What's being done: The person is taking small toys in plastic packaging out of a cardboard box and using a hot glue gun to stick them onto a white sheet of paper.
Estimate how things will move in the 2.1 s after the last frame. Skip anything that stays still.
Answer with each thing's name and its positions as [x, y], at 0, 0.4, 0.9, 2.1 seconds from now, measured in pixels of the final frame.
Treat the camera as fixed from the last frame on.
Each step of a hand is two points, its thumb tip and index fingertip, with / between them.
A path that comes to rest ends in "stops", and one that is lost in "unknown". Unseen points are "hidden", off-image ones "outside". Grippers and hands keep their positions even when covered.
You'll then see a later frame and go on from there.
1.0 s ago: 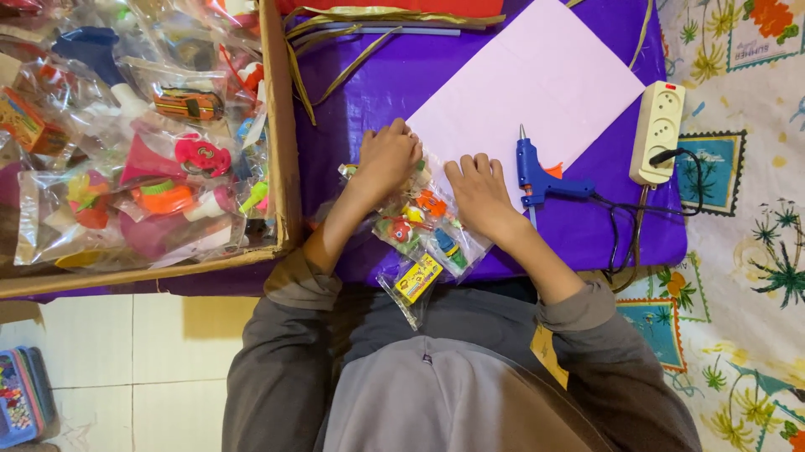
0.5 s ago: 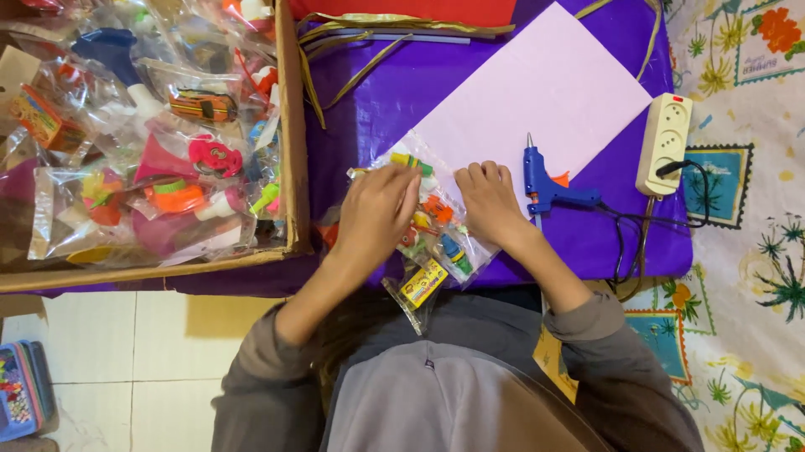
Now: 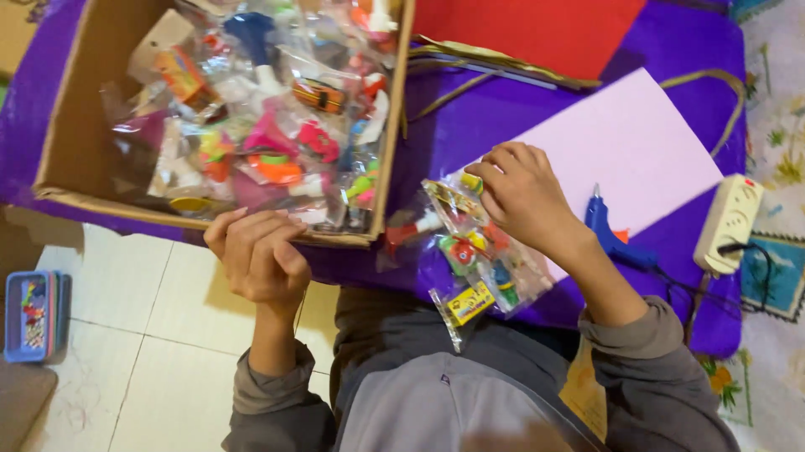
cardboard box of packaged toys: [233, 107] [254, 97] [268, 105] [266, 110]
orange and black striped toy in plastic bag: [318, 95] [318, 95] [301, 106] hidden
left hand: [290, 248]/[308, 233] [278, 221]/[284, 234] [285, 228]/[290, 236] [265, 225]/[282, 228]
right hand: [487, 186]/[473, 173] [387, 135]/[373, 126] [347, 141]/[306, 115] [287, 202]/[224, 167]

